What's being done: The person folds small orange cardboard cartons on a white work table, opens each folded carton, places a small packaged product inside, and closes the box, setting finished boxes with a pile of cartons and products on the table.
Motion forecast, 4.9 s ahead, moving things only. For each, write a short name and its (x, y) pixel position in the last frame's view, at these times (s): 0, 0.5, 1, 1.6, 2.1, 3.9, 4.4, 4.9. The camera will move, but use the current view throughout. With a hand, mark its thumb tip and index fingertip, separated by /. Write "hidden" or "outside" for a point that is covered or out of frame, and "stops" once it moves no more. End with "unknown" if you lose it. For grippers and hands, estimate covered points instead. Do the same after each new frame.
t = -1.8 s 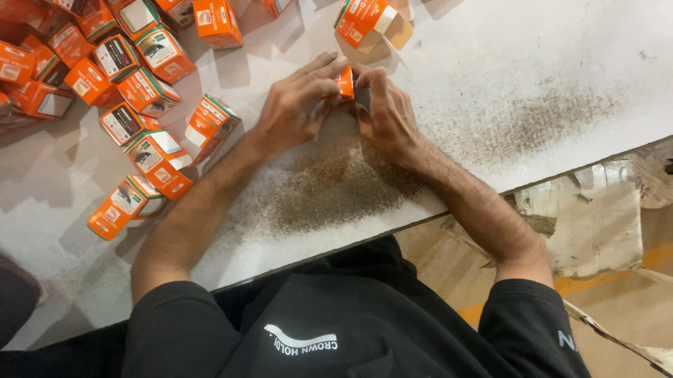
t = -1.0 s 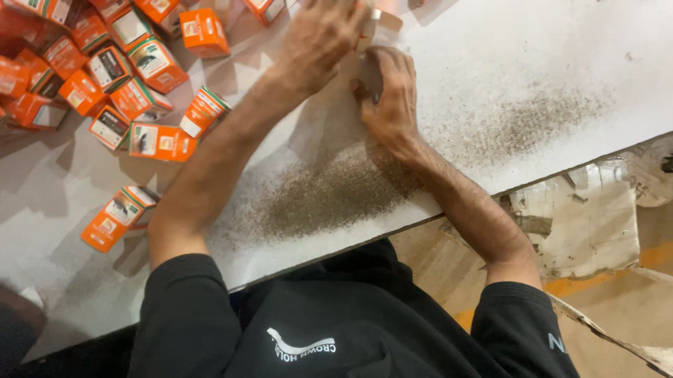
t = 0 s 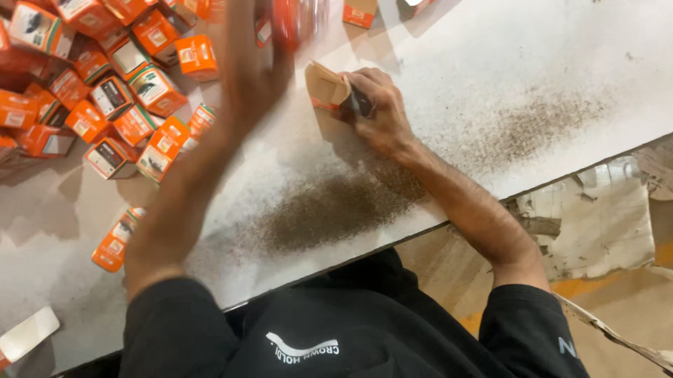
orange cardboard carton: (334, 92) (327, 100) (330, 105) (319, 101) (316, 101) hidden hidden hidden
orange cardboard carton: (360, 12) (360, 12) (360, 12) (360, 12) (360, 12) (360, 12) (323, 49) (313, 80)
orange plastic product packet: hidden (313, 117) (319, 102) (315, 89) hidden hidden hidden hidden
right hand: (334, 115)/(337, 78) (337, 122)/(327, 87) (336, 123)/(327, 86) (338, 115)/(336, 78) (335, 113)/(333, 85) (322, 103)/(357, 49) (326, 75)/(338, 27) (316, 102)/(314, 58)

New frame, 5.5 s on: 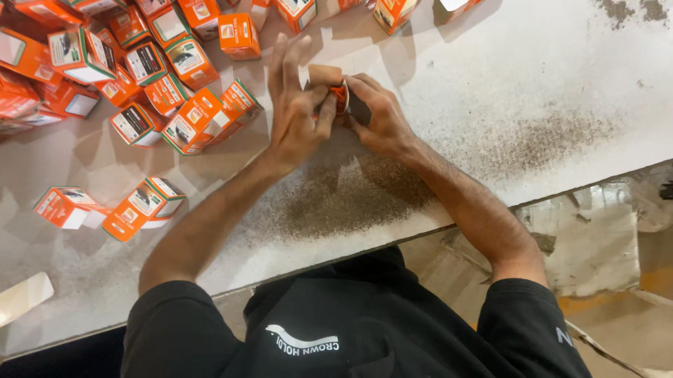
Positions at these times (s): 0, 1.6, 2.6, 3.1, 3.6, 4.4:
orange cardboard carton: (394, 13) (394, 13) (396, 21) (385, 32) (378, 61) (357, 116)
orange plastic product packet: hidden hidden hidden hidden outside (290, 20)
left hand: (333, 95)/(330, 83) (331, 118)/(325, 112) unknown
right hand: (340, 120)/(337, 78) (336, 115)/(353, 93) (378, 44)/(390, 13) (363, 62)/(383, 25) (353, 85)/(388, 39) (356, 134)/(354, 92)

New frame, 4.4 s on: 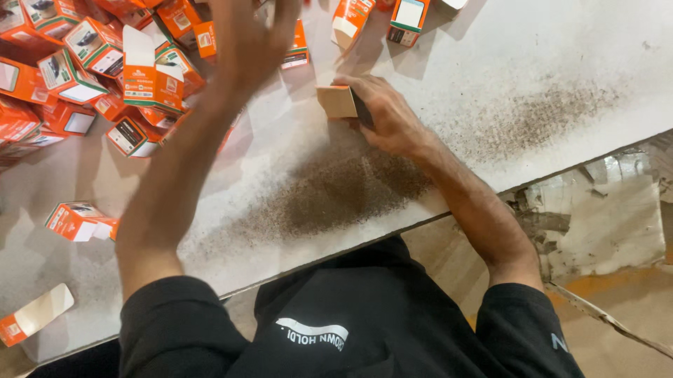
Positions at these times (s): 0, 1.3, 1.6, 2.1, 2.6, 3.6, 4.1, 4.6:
orange cardboard carton: (344, 104) (330, 100) (330, 102) (326, 102) (332, 104) hidden hidden hidden
orange cardboard carton: hidden hidden hidden hidden hidden hidden (481, 21) (380, 69)
orange plastic product packet: (265, 13) (331, 104) (330, 104) (323, 106) hidden hidden hidden hidden
left hand: (293, 43)/(291, 29) (335, 91)/(327, 79) (334, 104)/(327, 88) (310, 108)/(322, 89) (329, 108)/(327, 86) (274, 85)/(268, 70) unknown
right hand: (347, 123)/(339, 80) (339, 124)/(345, 74) (343, 122)/(356, 72) (351, 121)/(334, 86) (341, 123)/(345, 101) (354, 52)/(355, 11) (508, 27)/outside (374, 95)/(374, 40)

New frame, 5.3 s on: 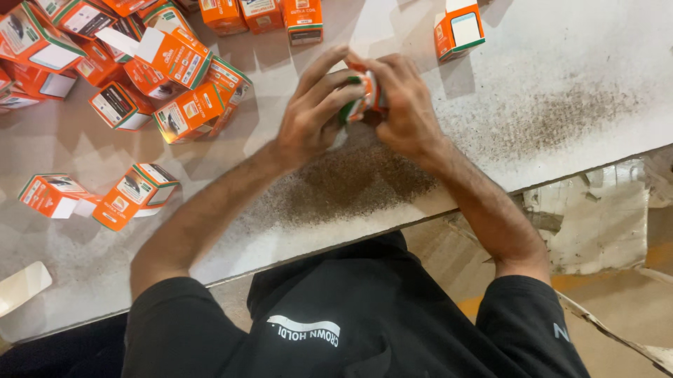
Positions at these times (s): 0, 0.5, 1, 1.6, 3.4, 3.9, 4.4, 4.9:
orange cardboard carton: (368, 89) (361, 79) (352, 76) (353, 78) hidden hidden hidden hidden
orange cardboard carton: (459, 31) (459, 31) (459, 31) (459, 31) (455, 15) (375, 74) (370, 81) (366, 80)
orange and green product packet: (357, 94) (356, 76) (351, 76) hidden hidden hidden hidden hidden
orange plastic product packet: hidden hidden hidden hidden hidden (341, 106) (355, 101) (358, 77)
left hand: (360, 105)/(358, 84) (350, 83)/(361, 67) (354, 67)/(359, 56) (350, 80)/(354, 63) unknown
right hand: (357, 112)/(362, 62) (359, 108)/(367, 63) (357, 101)/(372, 60) (356, 105)/(368, 82) (439, 32)/outside (364, 101)/(370, 67) (359, 109)/(363, 69) (353, 110)/(362, 74)

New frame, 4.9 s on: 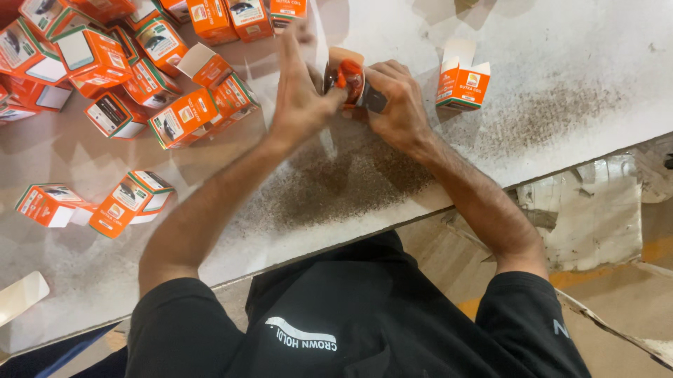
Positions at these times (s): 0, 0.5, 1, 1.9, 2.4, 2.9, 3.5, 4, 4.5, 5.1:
orange cardboard carton: (355, 83) (341, 76) (341, 87) (321, 61) hidden hidden hidden hidden hidden hidden
orange cardboard carton: (463, 85) (463, 85) (463, 85) (463, 85) (422, 68) (390, 92) (382, 90) (374, 90) (366, 89) (369, 97)
orange plastic product packet: (348, 81) (335, 76) hidden hidden hidden hidden hidden hidden hidden hidden
orange plastic product packet: hidden hidden hidden hidden hidden hidden (376, 103) (371, 86) (358, 95) hidden
left hand: (343, 85)/(331, 50) (336, 87)/(349, 65) (340, 79)/(345, 66) (308, 84)/(313, 74) unknown
right hand: (344, 113)/(352, 77) (355, 106)/(347, 64) (348, 107)/(352, 84) (366, 91)/(413, 43) (400, 80)/(443, 43) (380, 109)/(392, 70) (375, 112)/(379, 80) (367, 117)/(384, 69) (371, 115)/(371, 77) (377, 114)/(394, 92)

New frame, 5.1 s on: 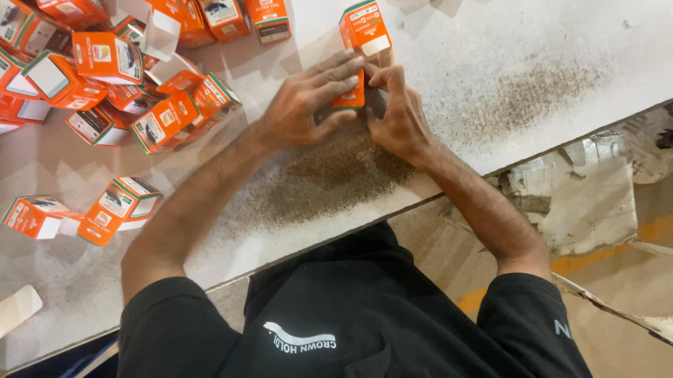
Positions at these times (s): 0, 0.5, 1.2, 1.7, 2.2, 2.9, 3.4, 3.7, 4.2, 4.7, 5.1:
orange cardboard carton: (365, 29) (365, 29) (379, 25) (367, 57) (369, 73) (372, 74) (368, 79) (360, 71) (355, 67) (357, 73) (361, 76)
orange plastic product packet: hidden hidden hidden hidden (350, 5) (362, 79) (362, 83) (360, 79) (349, 67) hidden hidden
left hand: (344, 106)/(357, 83) (345, 108)/(338, 105) (376, 64)/(373, 23) unknown
right hand: (360, 105)/(374, 82) (361, 107)/(376, 80) (389, 68)/(424, 28) (363, 81)/(384, 37) (358, 95)/(367, 64) (364, 99)/(368, 62) (354, 102)/(368, 52) (358, 98)/(384, 48) (364, 100)/(364, 58) (357, 99)/(367, 78) (366, 96)/(379, 72)

